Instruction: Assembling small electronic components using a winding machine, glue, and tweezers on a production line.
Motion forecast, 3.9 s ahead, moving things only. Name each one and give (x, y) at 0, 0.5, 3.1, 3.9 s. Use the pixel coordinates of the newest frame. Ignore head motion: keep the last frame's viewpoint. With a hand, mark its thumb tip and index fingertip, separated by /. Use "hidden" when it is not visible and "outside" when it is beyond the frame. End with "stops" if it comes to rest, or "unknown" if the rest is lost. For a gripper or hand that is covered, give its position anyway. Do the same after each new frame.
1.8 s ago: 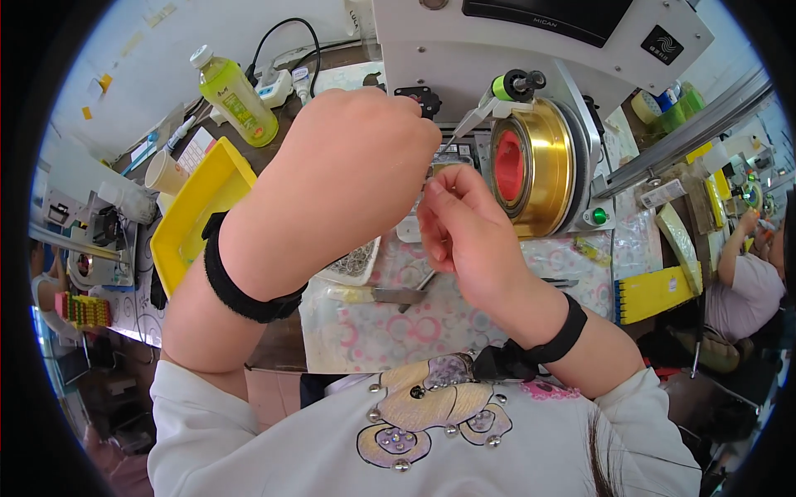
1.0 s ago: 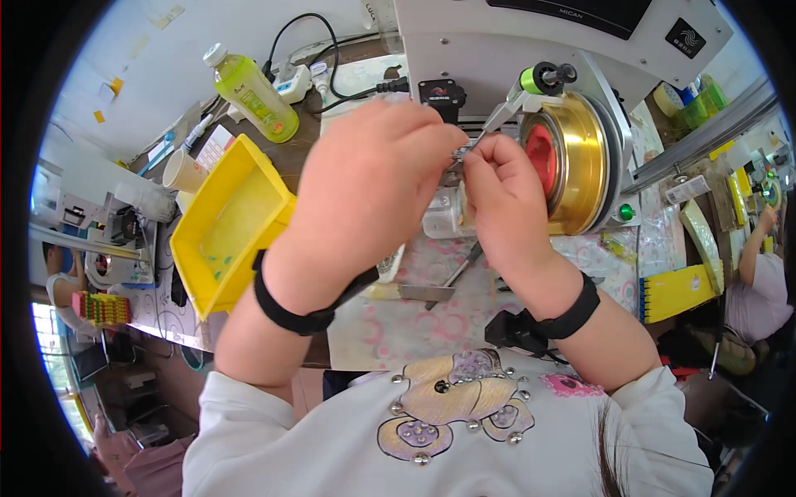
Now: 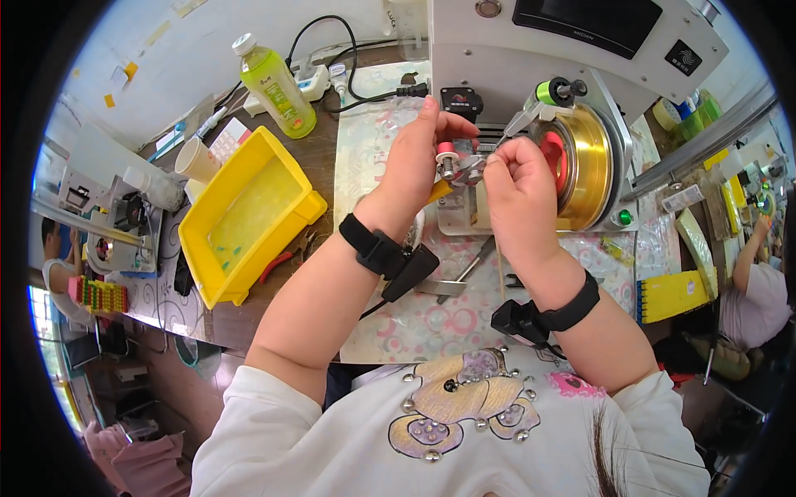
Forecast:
left hand: (430, 96)/(473, 131) (440, 94)/(492, 146) (515, 190)/(542, 151) (504, 214)/(527, 171)
right hand: (483, 161)/(487, 163) (506, 159)/(497, 168) (575, 145)/(561, 144) (580, 149)/(579, 140)

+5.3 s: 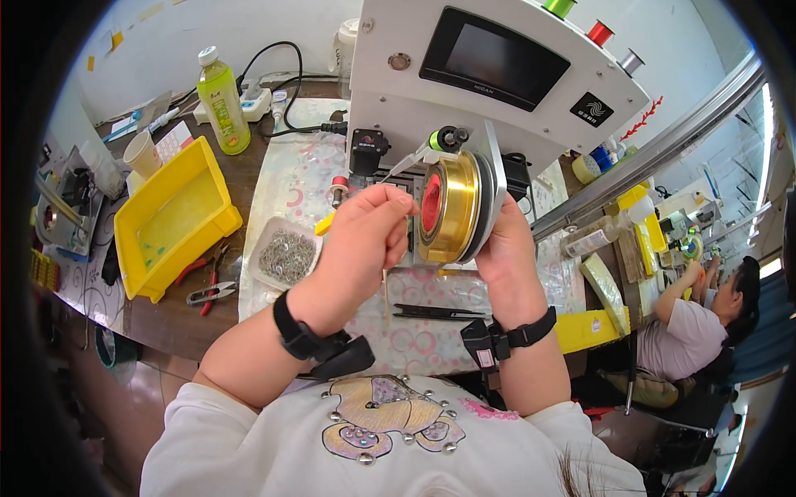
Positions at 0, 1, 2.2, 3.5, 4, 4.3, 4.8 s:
left hand: (405, 198)/(409, 210) (365, 209)/(369, 187) (385, 227)/(386, 219) (329, 187)/(324, 194) (320, 191)/(320, 187) (343, 174)/(343, 168) (316, 214)/(320, 200)

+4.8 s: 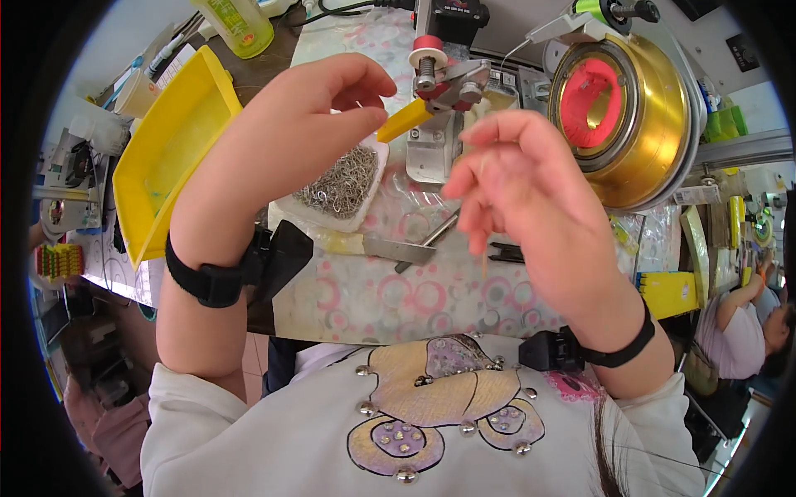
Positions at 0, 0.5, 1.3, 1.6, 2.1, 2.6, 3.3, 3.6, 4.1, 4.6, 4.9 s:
yellow clamp lever: (404, 121) (429, 108) (425, 113) (424, 116) (404, 128) stops
left hand: (376, 114)/(381, 94) (441, 127)/(422, 124) (443, 140)/(414, 125) (421, 143)/(422, 113) outside/(471, 52) (407, 61)/(434, 48) (411, 26)/(416, 55) outside/(464, 50) outside/(487, 72) (438, 9)/(490, 58) (379, 18)/(439, 66)
right hand: (485, 174)/(462, 154) (521, 75)/(508, 77) (509, 69)/(505, 77) (524, 78)/(514, 82) (535, 71)/(515, 73) (527, 78)/(512, 82) (508, 73)/(508, 84) (508, 75)/(508, 83) (522, 85)/(518, 91) (536, 105)/(521, 100) (590, 299)/(590, 281)

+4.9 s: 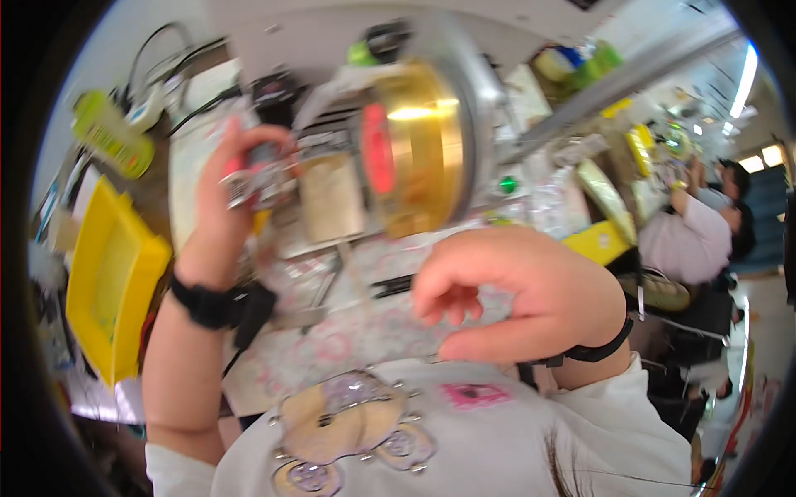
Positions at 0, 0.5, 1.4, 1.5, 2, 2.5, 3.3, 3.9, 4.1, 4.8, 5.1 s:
left hand: (222, 117)/(284, 139) (195, 103)/(224, 117) (300, 147)/(292, 146) (304, 147)/(292, 145) (281, 147)/(276, 146) (284, 256)/(291, 254) (301, 143)/(320, 153) (328, 140)/(318, 170) (322, 142)/(313, 165) (340, 263)/(340, 242) (325, 268)/(327, 250)
right hand: (450, 311)/(444, 295) (591, 131)/(577, 125) (659, 135)/(661, 102) (623, 102)/(620, 50) (391, 57)/(397, 3) (384, 109)/(353, 55) (337, 236)/(337, 226) (346, 235)/(337, 210) (347, 239)/(331, 211) (396, 277)/(369, 256) (394, 274)/(376, 255)

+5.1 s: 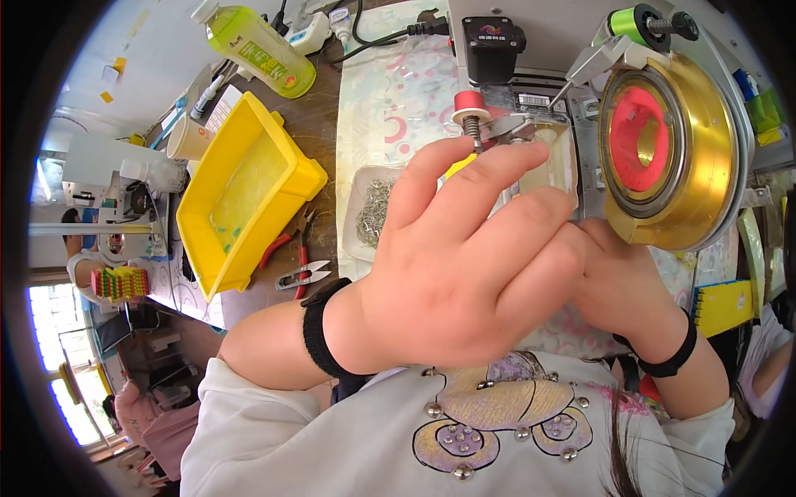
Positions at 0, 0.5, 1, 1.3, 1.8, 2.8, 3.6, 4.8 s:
long wooden glue swab: hidden (589, 263) (610, 235) (605, 233) (556, 184) (550, 219) stops
left hand: (530, 257)/(542, 240) (543, 243)/(556, 229) (531, 243)/(541, 244) (528, 243)/(537, 244) (513, 248)/(531, 241) (498, 244)/(525, 233) (422, 131)/(425, 127) (449, 131)/(440, 128)
right hand: (568, 273)/(559, 248) (575, 295)/(587, 272) (595, 399)/(620, 316) (591, 384)/(614, 312) (594, 268)/(579, 238) (677, 288)/(706, 240) (669, 301)/(698, 256) (649, 307)/(667, 268)

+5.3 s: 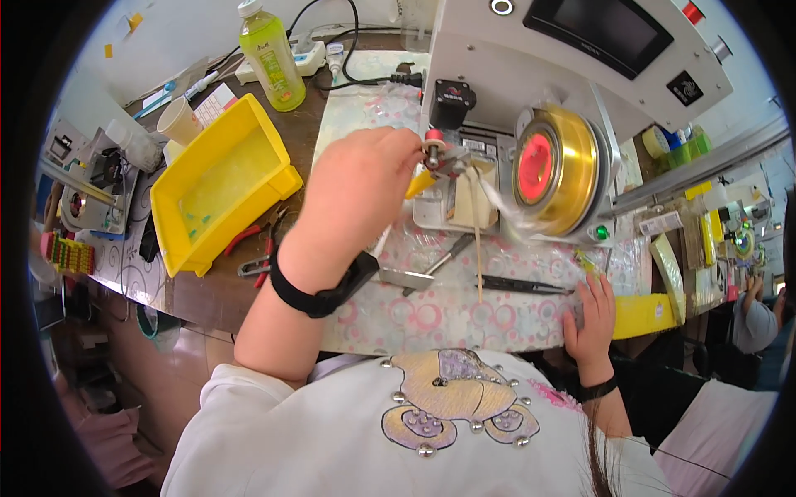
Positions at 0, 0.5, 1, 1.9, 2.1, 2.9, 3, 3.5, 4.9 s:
black utility knife: (525, 286) (516, 284) (599, 330) (709, 435) (706, 420) (663, 408) (664, 405) (660, 397) (600, 426)
red-handled pliers: (259, 239) (259, 239) (259, 239) (259, 239) (259, 239) (259, 239) (259, 239) (270, 233) (482, 475)
left hand: (409, 157)/(405, 150) (347, 291)/(354, 274) (355, 291)/(373, 265) (337, 305)/(337, 288) (296, 319)/(292, 307) (268, 242)/(246, 229) (272, 244)/(248, 229) (266, 238)/(249, 222) (377, 465)/(479, 385)
right hand: (570, 314)/(582, 286) (545, 305)/(539, 281) (595, 338)/(601, 328) (704, 425)/(718, 416) (720, 405)/(742, 370) (631, 437)/(673, 391) (632, 434)/(674, 386) (636, 427)/(666, 365) (600, 454)/(596, 405)

